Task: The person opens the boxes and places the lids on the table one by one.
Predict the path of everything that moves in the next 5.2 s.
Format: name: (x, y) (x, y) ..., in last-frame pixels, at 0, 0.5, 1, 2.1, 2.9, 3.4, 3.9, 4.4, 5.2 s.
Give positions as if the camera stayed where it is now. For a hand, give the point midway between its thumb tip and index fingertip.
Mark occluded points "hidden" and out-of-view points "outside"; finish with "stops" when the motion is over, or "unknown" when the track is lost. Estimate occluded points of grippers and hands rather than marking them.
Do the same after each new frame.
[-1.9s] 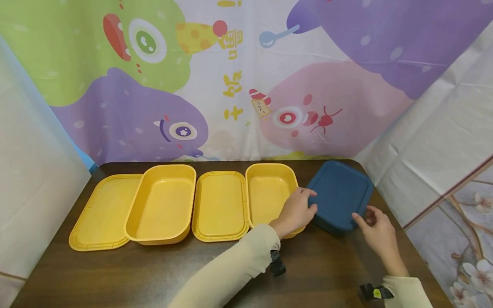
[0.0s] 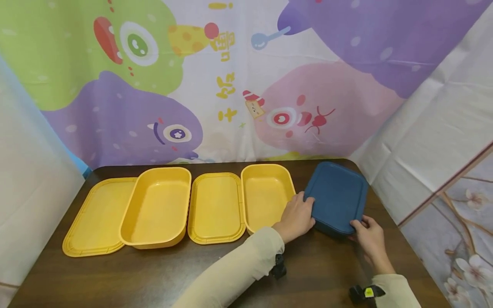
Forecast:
dark blue plastic lid: (336, 197) (337, 200) (338, 201) (334, 204) (328, 207) stops
dark blue plastic box: (330, 232) (333, 235) (337, 238) (341, 247) (336, 248) stops
left hand: (308, 205) (311, 210) (315, 215) (320, 225) (318, 233) (316, 236) (309, 235) (305, 239) (307, 228)

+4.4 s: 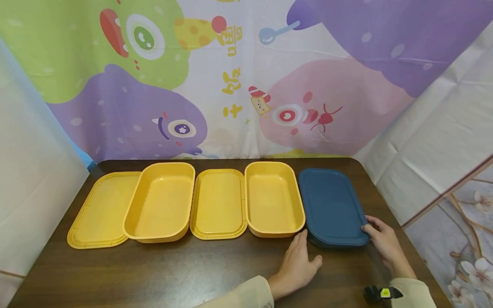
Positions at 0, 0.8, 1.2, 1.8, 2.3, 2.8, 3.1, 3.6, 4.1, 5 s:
dark blue plastic box: (337, 247) (338, 247) (339, 246) (333, 239) (332, 238) (318, 236) stops
left hand: (308, 237) (311, 227) (313, 225) (312, 224) stops
right hand: (354, 218) (354, 218) (354, 216) (353, 212) (349, 214) (347, 215) (341, 216) (329, 224) (326, 229) (324, 234)

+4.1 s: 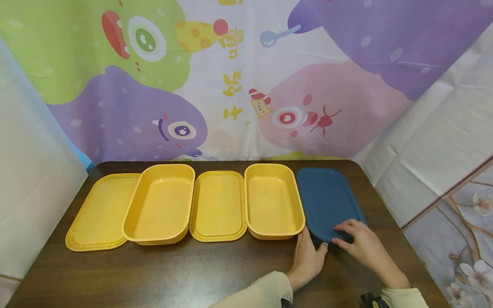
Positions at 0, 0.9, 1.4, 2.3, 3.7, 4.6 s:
dark blue plastic lid: (330, 204) (330, 204) (330, 203) (331, 201) (340, 193) (347, 188)
right hand: (326, 231) (324, 236) (322, 234) (327, 231) (348, 219) (358, 216)

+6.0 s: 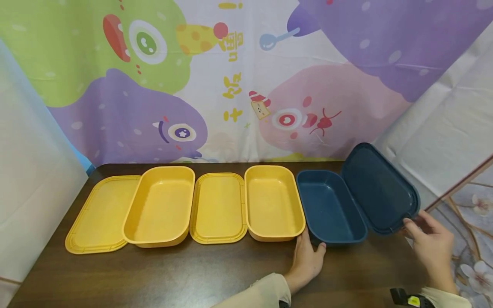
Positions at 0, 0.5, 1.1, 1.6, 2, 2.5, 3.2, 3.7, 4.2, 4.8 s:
dark blue plastic lid: (380, 188) (384, 192) (382, 195) (382, 200) (381, 201) (376, 202) (372, 205) stops
right hand: (395, 211) (400, 212) (396, 215) (393, 219) (392, 225) (385, 229) (384, 237) (381, 240) (381, 240) (369, 229)

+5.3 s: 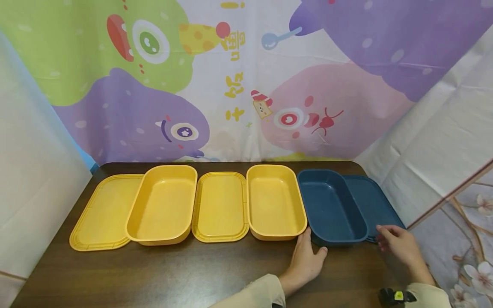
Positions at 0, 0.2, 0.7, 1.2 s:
right hand: (370, 224) (370, 222) (363, 218) (359, 216)

